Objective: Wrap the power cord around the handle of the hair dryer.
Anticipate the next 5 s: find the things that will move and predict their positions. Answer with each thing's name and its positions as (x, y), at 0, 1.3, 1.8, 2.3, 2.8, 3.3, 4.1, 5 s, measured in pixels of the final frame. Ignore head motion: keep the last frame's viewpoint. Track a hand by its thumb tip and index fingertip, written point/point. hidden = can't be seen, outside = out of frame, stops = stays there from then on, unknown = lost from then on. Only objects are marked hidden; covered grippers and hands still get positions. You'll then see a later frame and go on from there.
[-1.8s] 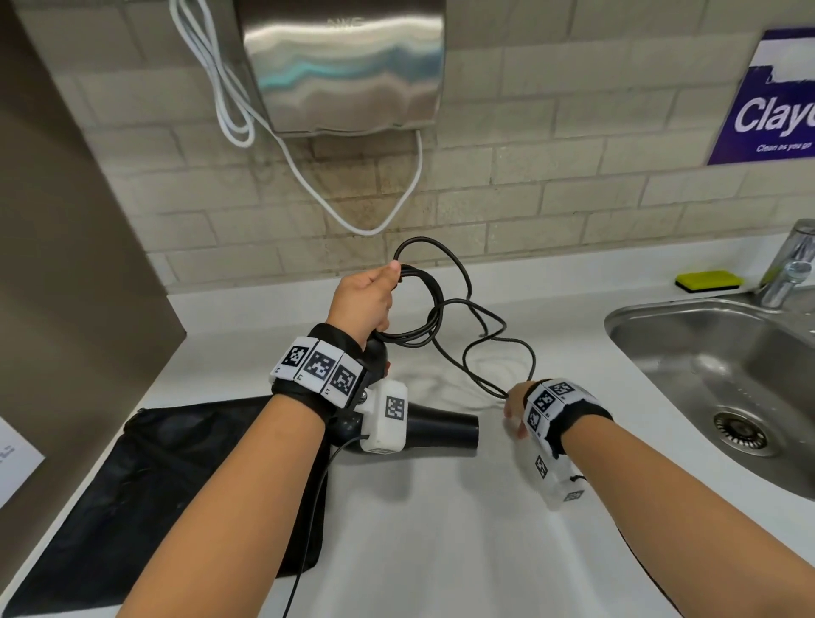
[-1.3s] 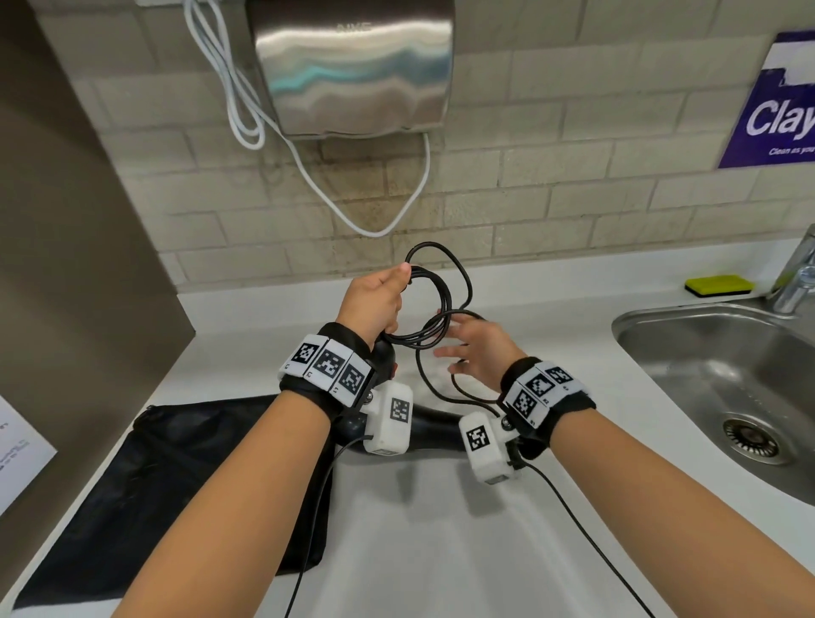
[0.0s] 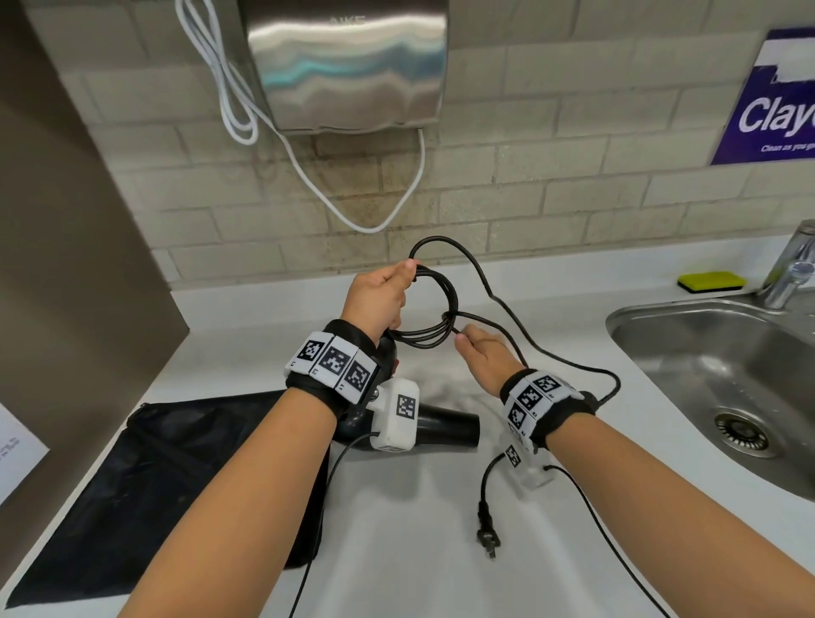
black power cord: (451, 316) (458, 322) (453, 321) (444, 319) (457, 319) (453, 321) (449, 317) (431, 345)
left hand: (410, 260)/(419, 265) (406, 260)/(418, 276) (411, 264)/(426, 273) (390, 263)/(398, 286) (407, 263)/(422, 276) (402, 263)/(417, 285) (402, 262)/(413, 283) (413, 262)/(421, 298)
right hand: (457, 335)/(461, 352) (431, 347)/(405, 338) (483, 318)/(474, 318) (515, 374)/(525, 384) (435, 345)/(422, 306) (456, 331)/(438, 327) (460, 258)/(446, 243) (411, 304)/(422, 295)

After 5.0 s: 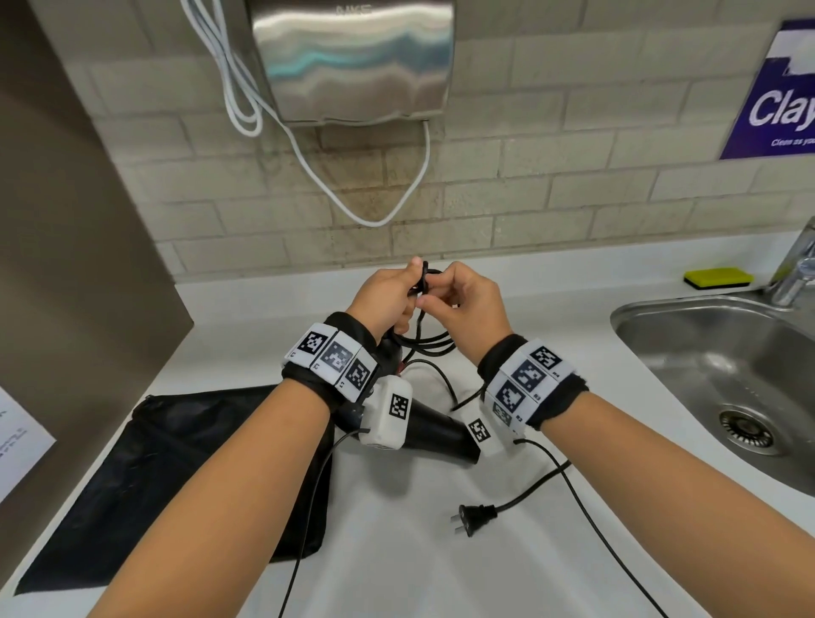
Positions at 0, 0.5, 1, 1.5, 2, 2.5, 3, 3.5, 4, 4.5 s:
black power cord: (436, 339) (437, 334) (435, 351) (453, 335) (461, 348) (461, 328) (465, 336) stops
left hand: (418, 255)/(427, 292) (426, 266)/(424, 297) (424, 289)/(418, 312) (416, 271)/(426, 296) (445, 297)/(453, 321) (427, 267)/(423, 295) (434, 275)/(438, 297) (438, 269)/(438, 301) stops
right hand: (416, 297)/(427, 289) (432, 306)/(440, 297) (423, 327)/(418, 317) (452, 299)/(447, 317) (449, 249)/(452, 264) (466, 269)/(469, 289) (474, 315)/(462, 314) (493, 440)/(498, 439) (504, 489)/(502, 488) (466, 376)/(466, 394)

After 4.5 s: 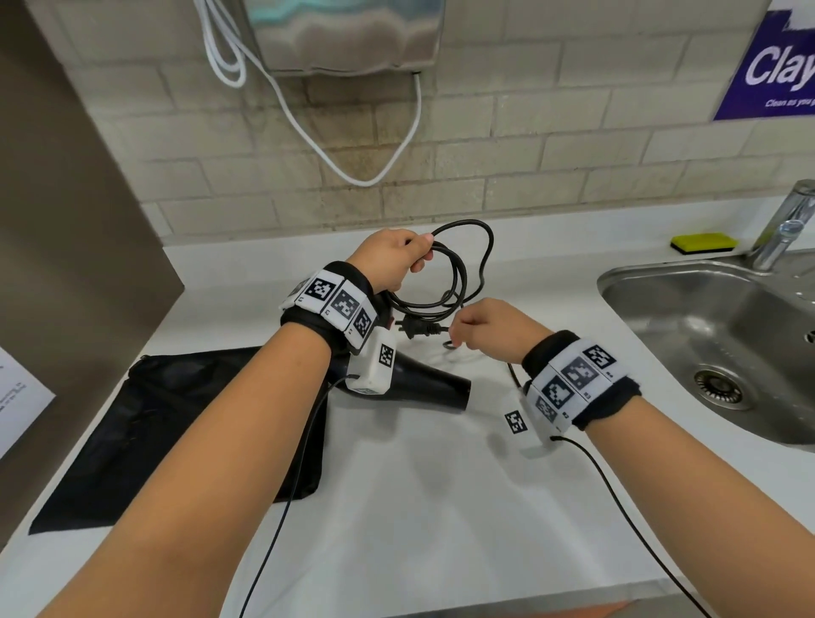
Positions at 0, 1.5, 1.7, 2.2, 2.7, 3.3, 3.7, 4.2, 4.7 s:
black power cord: (458, 288) (450, 285) (454, 286) (455, 293) (456, 287) (458, 291) (456, 291) (435, 283) (442, 282)
left hand: (429, 232)/(430, 260) (428, 222)/(437, 242) (429, 226)/(439, 249) (429, 242)/(436, 267) (420, 232)/(429, 253) (417, 235)/(437, 239) (416, 236)/(437, 235) (386, 223)/(406, 216) (394, 225)/(414, 214)
right hand: (454, 330)/(454, 347) (455, 255)/(457, 264) (451, 226)/(460, 248) (475, 231)/(456, 232) (501, 257)/(488, 264) (493, 276)/(486, 278) (451, 285)/(440, 293) (505, 289)/(490, 285) (435, 300)/(401, 291)

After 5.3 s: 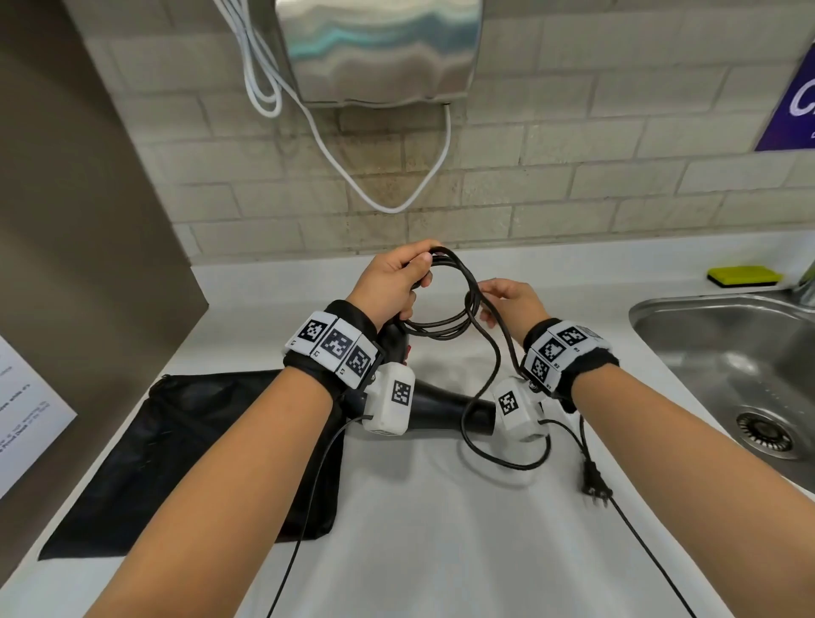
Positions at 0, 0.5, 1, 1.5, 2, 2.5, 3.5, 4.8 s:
black power cord: (470, 310) (463, 307) (456, 305) (453, 302) (455, 317) (463, 313) (442, 313) (448, 300)
left hand: (424, 257)/(442, 249) (418, 257)/(438, 253) (410, 254)/(427, 247) (411, 247)/(425, 237) (420, 253)/(441, 253) (425, 256)/(441, 254) (409, 258)/(427, 264) (395, 253)/(413, 254)
right hand: (482, 298)/(470, 295) (525, 291)/(518, 291) (496, 270)/(488, 264) (456, 278)/(441, 283) (437, 287)/(475, 283) (435, 323)/(447, 312) (505, 290)/(496, 296) (504, 311)/(490, 291)

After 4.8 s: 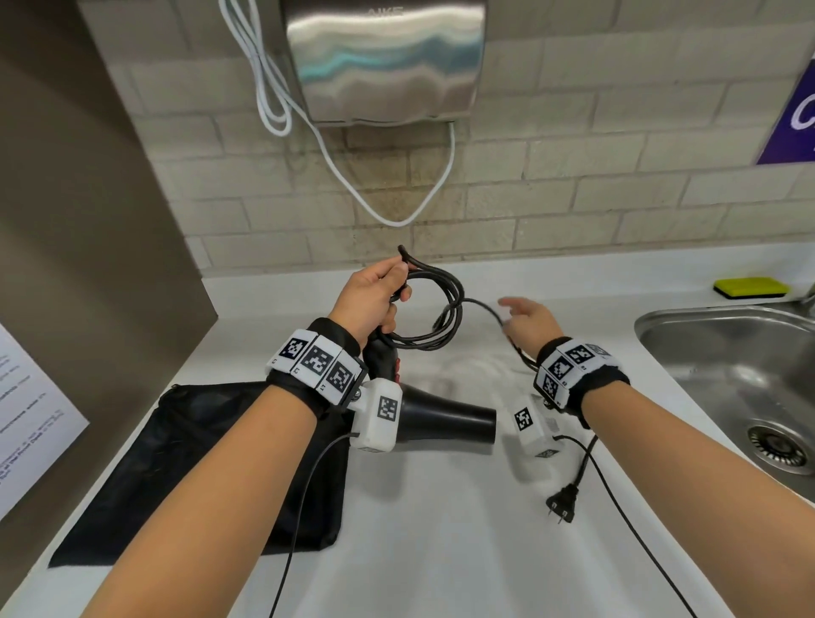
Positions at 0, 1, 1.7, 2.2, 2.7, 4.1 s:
black hair dryer: (407, 413) (433, 416) (428, 418) (422, 421) (416, 414) (425, 420)
black power cord: (452, 312) (466, 328) (458, 337) (462, 344) (468, 339) (464, 347)
left hand: (400, 265)/(418, 267) (433, 263)/(448, 269) (425, 267)/(435, 283) (443, 286)/(444, 284) (440, 299)/(451, 275) (449, 266)/(454, 293)
right hand: (507, 322)/(494, 302) (460, 274)/(456, 272) (440, 295)/(444, 289) (452, 292)/(446, 278) (463, 288)/(449, 268) (450, 295)/(450, 289)

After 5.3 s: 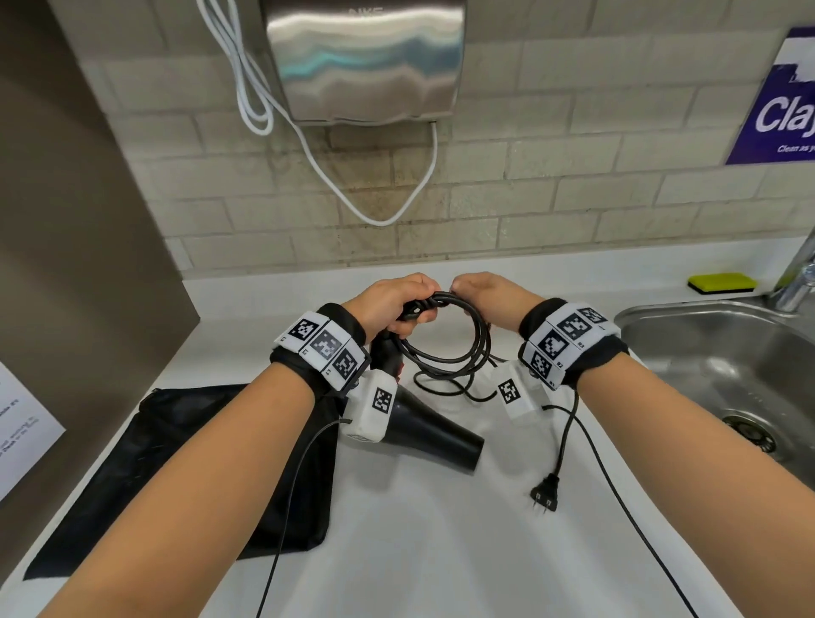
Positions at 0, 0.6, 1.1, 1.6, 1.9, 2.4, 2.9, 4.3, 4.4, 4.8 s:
black hair dryer: (402, 417) (401, 418) (411, 415) (414, 417) (418, 416) (417, 419) (416, 421) (421, 413) stops
black power cord: (465, 357) (444, 355) (453, 349) (451, 347) (464, 342) (468, 344) (469, 343) (461, 299) stops
left hand: (426, 287)/(435, 299) (430, 283)/(434, 303) (436, 278)/(441, 290) (431, 277)/(448, 274) (433, 275)/(445, 271) (436, 276)/(445, 270) (436, 279)/(444, 274) (436, 273)/(451, 271) (434, 269)/(451, 268) (428, 264)/(445, 262)
right hand: (451, 283)/(459, 305) (439, 260)/(442, 280) (451, 282)/(444, 292) (448, 294)/(443, 282) (491, 327)/(490, 317) (538, 464)/(562, 470) (534, 442)/(541, 441) (452, 297)/(463, 299) (450, 296)/(458, 293) (454, 289)/(448, 280)

